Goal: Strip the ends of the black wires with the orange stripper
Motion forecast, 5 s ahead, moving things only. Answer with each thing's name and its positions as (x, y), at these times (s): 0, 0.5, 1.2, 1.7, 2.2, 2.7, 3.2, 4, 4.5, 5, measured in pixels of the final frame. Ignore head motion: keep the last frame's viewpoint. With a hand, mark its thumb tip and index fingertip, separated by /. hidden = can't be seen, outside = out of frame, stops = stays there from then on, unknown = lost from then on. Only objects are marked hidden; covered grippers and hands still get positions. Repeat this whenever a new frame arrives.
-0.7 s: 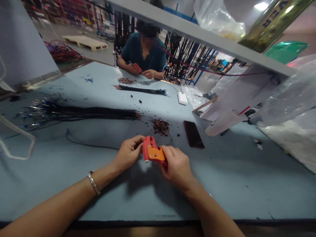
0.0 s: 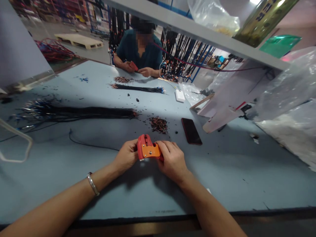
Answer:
orange and red wire stripper: (155, 152) (156, 149) (156, 144) (154, 143) (161, 140) (166, 157) (170, 142) (166, 146) (157, 152) (157, 152)
single black wire: (104, 147) (104, 146) (103, 146) (103, 146) (99, 144) (90, 139) (91, 139) (95, 142) (96, 144) (98, 146)
left hand: (152, 150)/(152, 149) (154, 149)/(154, 148) (152, 142)/(150, 147) (148, 144)/(143, 150) (143, 140)/(145, 143) (133, 131)/(135, 133) (134, 133)/(136, 134) (138, 139)/(140, 139) (139, 140)/(138, 144) (141, 140)/(140, 144)
right hand: (157, 154)/(154, 143) (156, 151)/(155, 142) (159, 147)/(158, 144) (157, 146)/(157, 144) (163, 145)/(161, 138) (169, 165)/(167, 159) (174, 149)/(174, 143) (163, 154)/(157, 150) (155, 163)/(151, 156) (158, 163)/(151, 158)

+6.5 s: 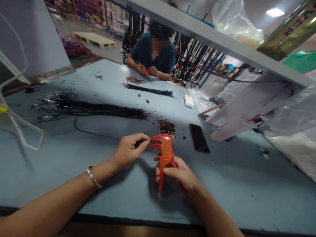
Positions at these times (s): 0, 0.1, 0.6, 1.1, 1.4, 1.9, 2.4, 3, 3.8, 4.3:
orange and red wire stripper: (166, 157) (166, 157) (167, 159) (168, 159) (168, 159) (168, 159) (167, 156) (168, 154) (176, 147) (172, 150)
right hand: (163, 169)/(157, 160) (163, 170)/(157, 161) (162, 170)/(159, 166) (163, 169)/(160, 167) (164, 169)/(162, 171) (163, 168)/(164, 175) (160, 163)/(163, 168) (159, 160)/(165, 167) (168, 152)/(172, 158) (168, 159)/(164, 155)

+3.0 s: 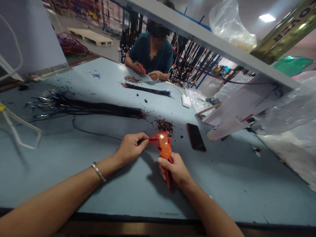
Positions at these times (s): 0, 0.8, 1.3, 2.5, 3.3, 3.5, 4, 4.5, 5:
orange and red wire stripper: (166, 152) (174, 146) (170, 148) (161, 155) (161, 154) (161, 154) (165, 147) (173, 148) (169, 150)
single black wire: (108, 136) (102, 136) (103, 136) (113, 144) (112, 145) (112, 145) (110, 139) (104, 136) (104, 136)
left hand: (148, 140)/(150, 143) (145, 137)/(145, 139) (145, 137)/(145, 140) (158, 152)/(158, 152) (158, 152)/(151, 156) (158, 151)/(152, 155) (153, 143)/(152, 148) (145, 137)/(144, 138) (145, 137)/(147, 138)
right hand: (157, 159)/(163, 165) (167, 150)/(170, 156) (166, 157)/(162, 153) (162, 157)/(160, 146) (160, 154)/(161, 152) (159, 153)/(161, 152) (164, 152)/(164, 146) (174, 158)/(166, 153) (167, 157)/(162, 154)

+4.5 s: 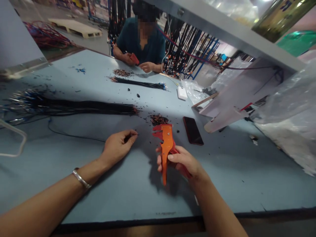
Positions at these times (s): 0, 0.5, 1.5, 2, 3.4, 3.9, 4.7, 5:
orange and red wire stripper: (167, 145) (163, 148) (158, 154) (160, 155) (160, 152) (164, 147) (161, 150) (160, 154)
left hand: (137, 136)/(137, 136) (137, 136)/(139, 137) (139, 142)/(142, 145) (140, 142)/(141, 146) (140, 140)/(140, 144) (137, 137)/(137, 140) (139, 138)/(141, 141) (138, 139)/(141, 141)
right hand: (168, 157)/(160, 151) (161, 156)/(156, 152) (156, 170)/(151, 162) (155, 169)/(154, 166) (150, 159)/(157, 166) (157, 152)/(159, 158) (157, 165)/(152, 156) (155, 174)/(150, 162)

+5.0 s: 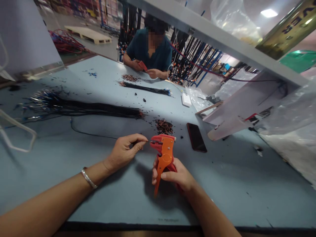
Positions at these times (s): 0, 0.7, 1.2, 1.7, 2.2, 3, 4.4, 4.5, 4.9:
orange and red wire stripper: (166, 158) (166, 167) (166, 166) (168, 156) (164, 159) (159, 158) (167, 147) (171, 148) (162, 155)
single black wire: (105, 137) (110, 139) (110, 140) (109, 140) (111, 143) (115, 146) (107, 142) stops
left hand: (145, 142)/(147, 144) (146, 147)/(148, 150) (145, 146)/(148, 149) (145, 142)/(146, 145) (149, 142)/(150, 146) (157, 153)/(156, 153) (150, 142)/(148, 146) (149, 142)/(148, 146) (152, 143)/(150, 149)
right hand: (161, 177)/(156, 166) (159, 185)/(153, 176) (160, 184)/(154, 173) (162, 172)/(159, 162) (163, 163)/(163, 149) (162, 161)/(160, 147) (162, 157)/(160, 149) (163, 160)/(160, 151) (162, 170)/(152, 159)

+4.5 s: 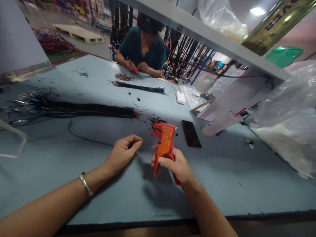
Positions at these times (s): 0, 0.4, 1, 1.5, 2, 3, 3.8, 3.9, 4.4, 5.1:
orange and red wire stripper: (165, 146) (157, 153) (151, 152) (157, 146) (158, 146) (156, 150) stops
single black wire: (101, 143) (103, 142) (107, 144) (104, 143) (104, 140) stops
left hand: (144, 141)/(143, 145) (147, 142)/(145, 148) (142, 137)/(141, 146) (135, 135)/(141, 138) (136, 133)/(139, 130) (140, 136)/(139, 137) (139, 138)/(138, 140) stops
right hand: (158, 158)/(155, 149) (157, 168)/(148, 158) (159, 167)/(140, 158) (161, 171)/(148, 158) (161, 169)/(150, 157) (158, 177)/(148, 164) (155, 175)/(149, 165) (154, 173)/(150, 166) (152, 170)/(152, 170) (152, 167)/(157, 169)

